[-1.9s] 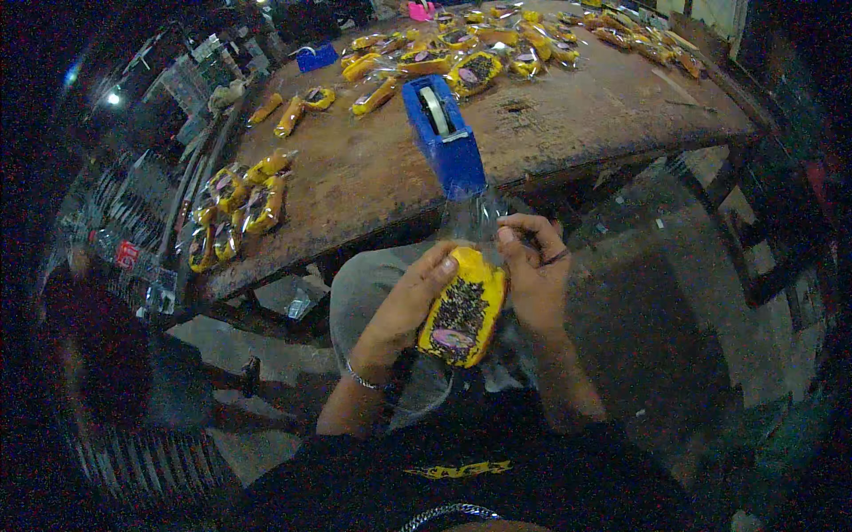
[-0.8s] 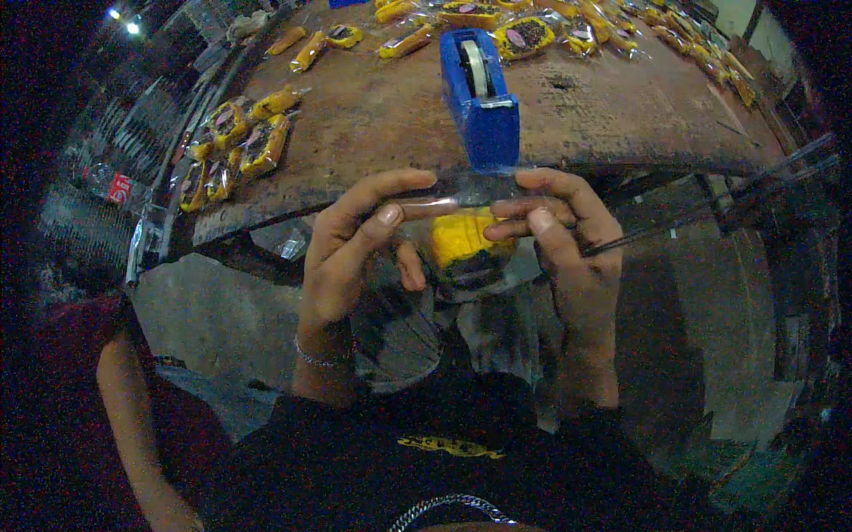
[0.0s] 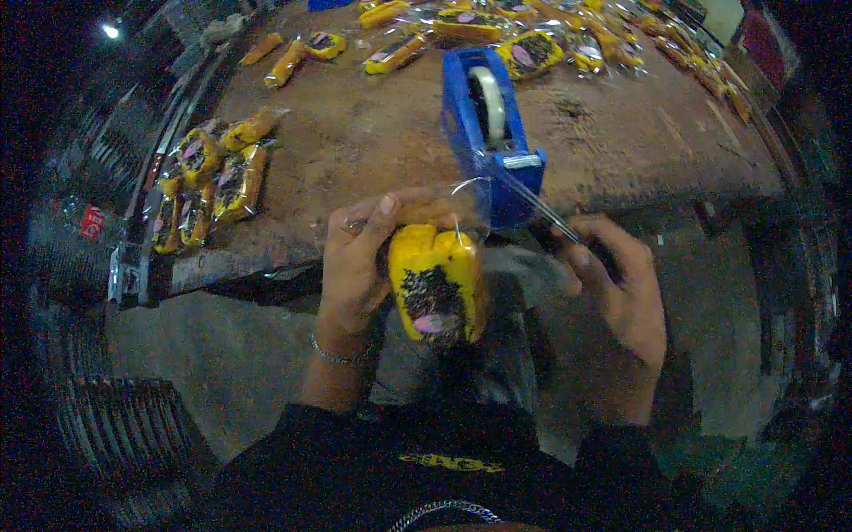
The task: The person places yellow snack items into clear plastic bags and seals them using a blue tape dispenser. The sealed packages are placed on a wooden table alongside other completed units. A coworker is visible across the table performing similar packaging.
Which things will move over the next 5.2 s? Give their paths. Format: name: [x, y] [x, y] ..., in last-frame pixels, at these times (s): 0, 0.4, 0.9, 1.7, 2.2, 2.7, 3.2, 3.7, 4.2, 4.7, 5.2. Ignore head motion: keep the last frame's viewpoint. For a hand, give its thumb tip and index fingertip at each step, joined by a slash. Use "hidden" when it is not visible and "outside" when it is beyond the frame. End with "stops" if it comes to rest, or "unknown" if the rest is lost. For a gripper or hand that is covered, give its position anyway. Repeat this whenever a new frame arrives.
bagged yellow bread with chocolate sprinkles: [437, 283] [395, 287] [381, 295] [429, 325] [413, 337] [282, 84] [273, 80] outside [299, 197] [353, 182] [390, 184]
thin two-pronged metal rod: [539, 206] [519, 234] [498, 227] [477, 258] [458, 272] [305, 70] [292, 79] [359, 56] [354, 173] [396, 187] [437, 206]
left hand: [389, 200]/[429, 197] [360, 206]/[383, 209] [342, 221]/[364, 222] [435, 262]/[443, 266] [415, 264]/[433, 274] [239, 182]/[256, 166] [236, 241]/[242, 237] [361, 246]/[373, 237] [378, 213]/[391, 202] [380, 237]/[387, 240] [407, 252]/[411, 251]
right hand: [571, 246]/[567, 246] [579, 260]/[584, 271] [557, 257]/[563, 267] [543, 266]/[552, 262] [528, 291]/[530, 282] [462, 166]/[433, 141] [387, 126]/[377, 108] [430, 120]/[431, 107] [396, 247]/[393, 236] [521, 122]/[507, 136] [538, 128]/[539, 145]

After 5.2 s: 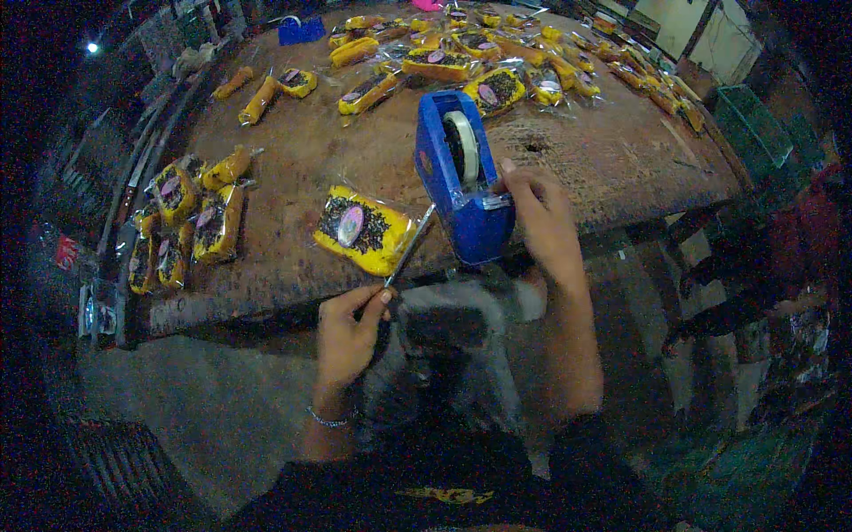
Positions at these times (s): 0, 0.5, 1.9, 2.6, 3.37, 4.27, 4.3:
bagged yellow bread with chocolate sprinkles: [363, 230] [369, 238] [408, 251] [358, 269] [337, 260] [342, 297] [343, 294]
thin two-pronged metal rod: [409, 250] [414, 263] [403, 290] [367, 293] [357, 288] [351, 338] [353, 338]
left hand: [383, 295]/[386, 293] [387, 303]/[388, 298] [383, 312]/[377, 304] [331, 339]/[337, 316] [336, 323]/[337, 320] [335, 365]/[332, 347] [333, 368]/[331, 350]
right hand: [503, 174]/[503, 189] [490, 165]/[490, 181] [420, 276]/[441, 269] [485, 217]/[488, 184] [461, 230]/[472, 239] [379, 318]/[392, 297] [378, 321]/[390, 300]

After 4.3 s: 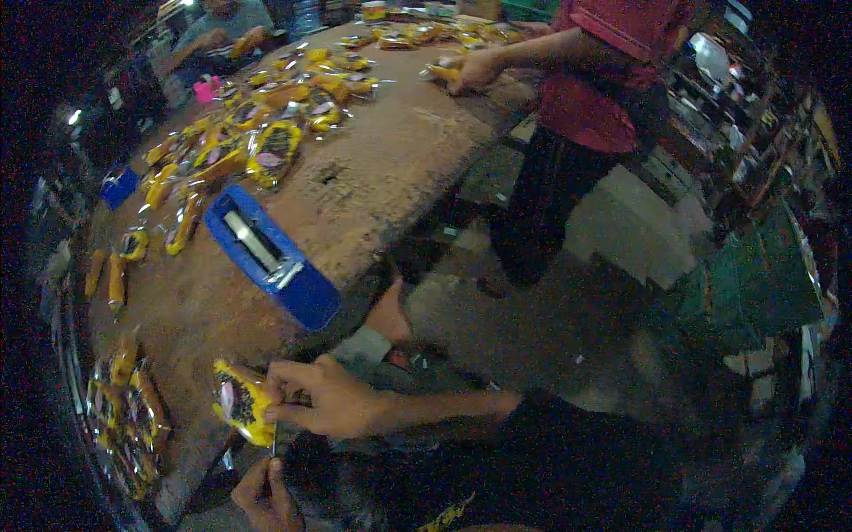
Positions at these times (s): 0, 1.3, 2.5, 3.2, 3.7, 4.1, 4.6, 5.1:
bagged yellow bread with chocolate sprinkles: [245, 402] [220, 408] [105, 366] [102, 356] stops
bagged yellow bread with chocolate sprinkles: [116, 281] [116, 281] [116, 281] [116, 281] [116, 281] [116, 281] [118, 274] [140, 279]
thin two-pronged metal rod: [274, 432] [190, 451] hidden [326, 366] [346, 383] [385, 365] [418, 313] [418, 302]
left hand: [273, 465]/[264, 451] [235, 492]/[239, 473] [95, 363]/[84, 348] [377, 456]/[368, 421] [447, 526]/[451, 489] [256, 453]/[259, 450] [128, 238]/[113, 242] [139, 263]/[141, 267]
right hand: [274, 414]/[275, 390] [323, 450]/[299, 413] [449, 305]/[454, 298] [363, 394]/[365, 380] [383, 414]/[383, 397] [416, 395]/[412, 386] [404, 352]/[409, 348] [396, 329]/[399, 327]

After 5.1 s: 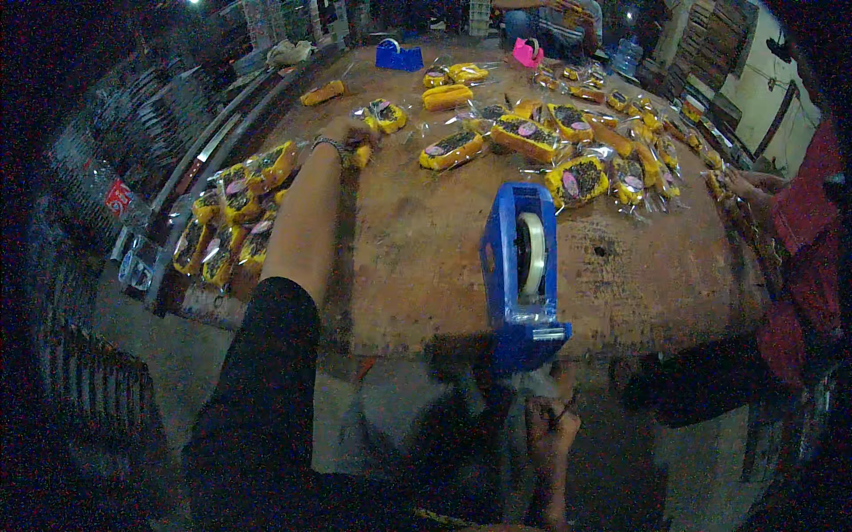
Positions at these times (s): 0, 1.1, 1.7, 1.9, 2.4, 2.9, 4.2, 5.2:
bagged yellow bread with chocolate sprinkles: [359, 144] [427, 421] [448, 447] [442, 434] [425, 405] [427, 392] [393, 431] [334, 276]
thin two-pronged metal rod: [567, 402] [561, 354] [630, 424] [619, 418] [609, 342] [520, 378] [461, 370] [363, 278]
left hand: [371, 133]/[368, 137] [395, 347]/[449, 357] [454, 405]/[466, 365] [434, 393]/[438, 363] [394, 386]/[393, 346] [389, 384]/[398, 359] [398, 367]/[416, 363] [259, 212]/[286, 199]
right hand: [533, 403]/[535, 403] [446, 401]/[464, 369] [509, 395]/[519, 384] [492, 402]/[499, 389] [495, 385]/[489, 381] [477, 377]/[474, 367] [523, 397]/[525, 382] [449, 310]/[434, 273]

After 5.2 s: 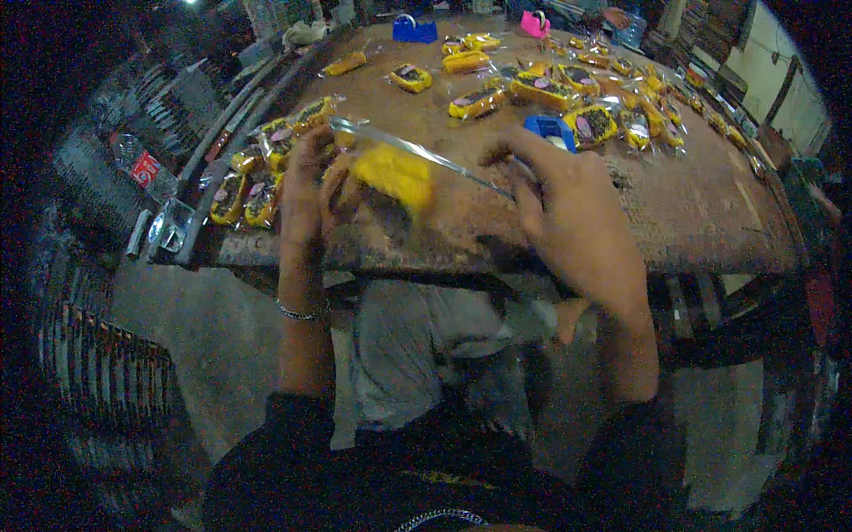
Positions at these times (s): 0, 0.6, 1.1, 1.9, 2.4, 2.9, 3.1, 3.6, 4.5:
bagged yellow bread with chocolate sprinkles: [393, 182] [437, 94] [400, 177] [398, 235] [431, 214] [447, 219] [464, 218] [488, 228] [457, 240]
thin two-pronged metal rod: [433, 158] [414, 182] [448, 139] [451, 210] [466, 228] [474, 241] [483, 240] [502, 253] [466, 264]
left hand: [317, 139]/[338, 133] [320, 180]/[321, 173] [341, 216]/[340, 213] [468, 253]/[496, 262] [453, 270]/[457, 291] [445, 275]/[441, 289] [451, 275]/[444, 284] [463, 286]/[455, 288] [419, 293]/[410, 295]
right hand: [504, 181]/[490, 152] [489, 226]/[475, 210] [496, 203]/[494, 193] [500, 290]/[500, 283] [575, 201]/[571, 202] [578, 246]/[583, 260] [574, 250]/[578, 260] [539, 309]/[546, 302] [524, 247]/[519, 225]

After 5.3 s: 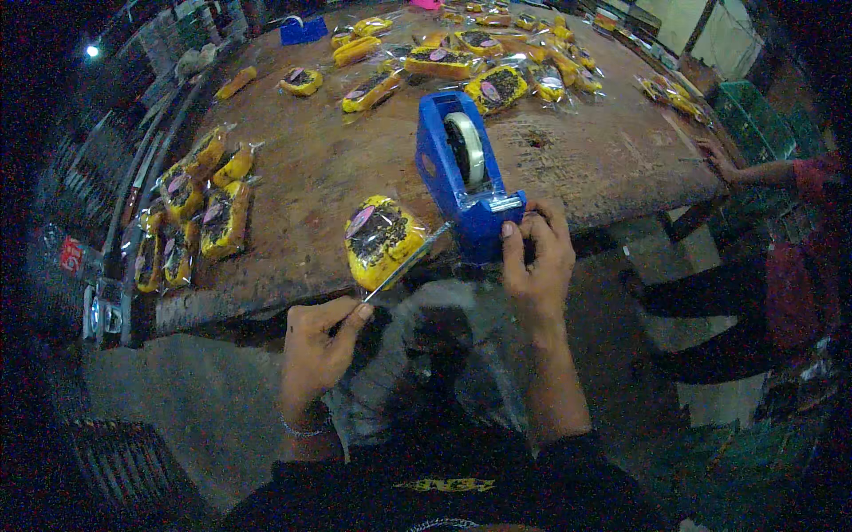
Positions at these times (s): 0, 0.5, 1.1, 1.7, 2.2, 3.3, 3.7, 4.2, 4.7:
bagged yellow bread with chocolate sprinkles: [383, 242] [362, 259] [376, 262] [335, 244] [344, 325] [285, 185] [286, 197] stops
thin two-pronged metal rod: [405, 265] [383, 281] [384, 299] [289, 260] [367, 331] [588, 256] [668, 313] hidden hidden
left hand: [365, 309]/[358, 317] [345, 329]/[342, 334] [356, 330]/[349, 333] [303, 313]/[313, 321] [321, 381]/[275, 323] [286, 192]/[248, 166] [169, 362]/[145, 313] [394, 470]/[411, 447] [376, 455]/[392, 432]
right hand: [512, 228]/[518, 237] [487, 289]/[489, 284] [413, 284]/[419, 271] [420, 334]/[437, 288] [463, 351]/[445, 322] [570, 305]/[574, 306] [661, 282]/[661, 292] [562, 322]/[559, 322] [536, 329]/[533, 331]

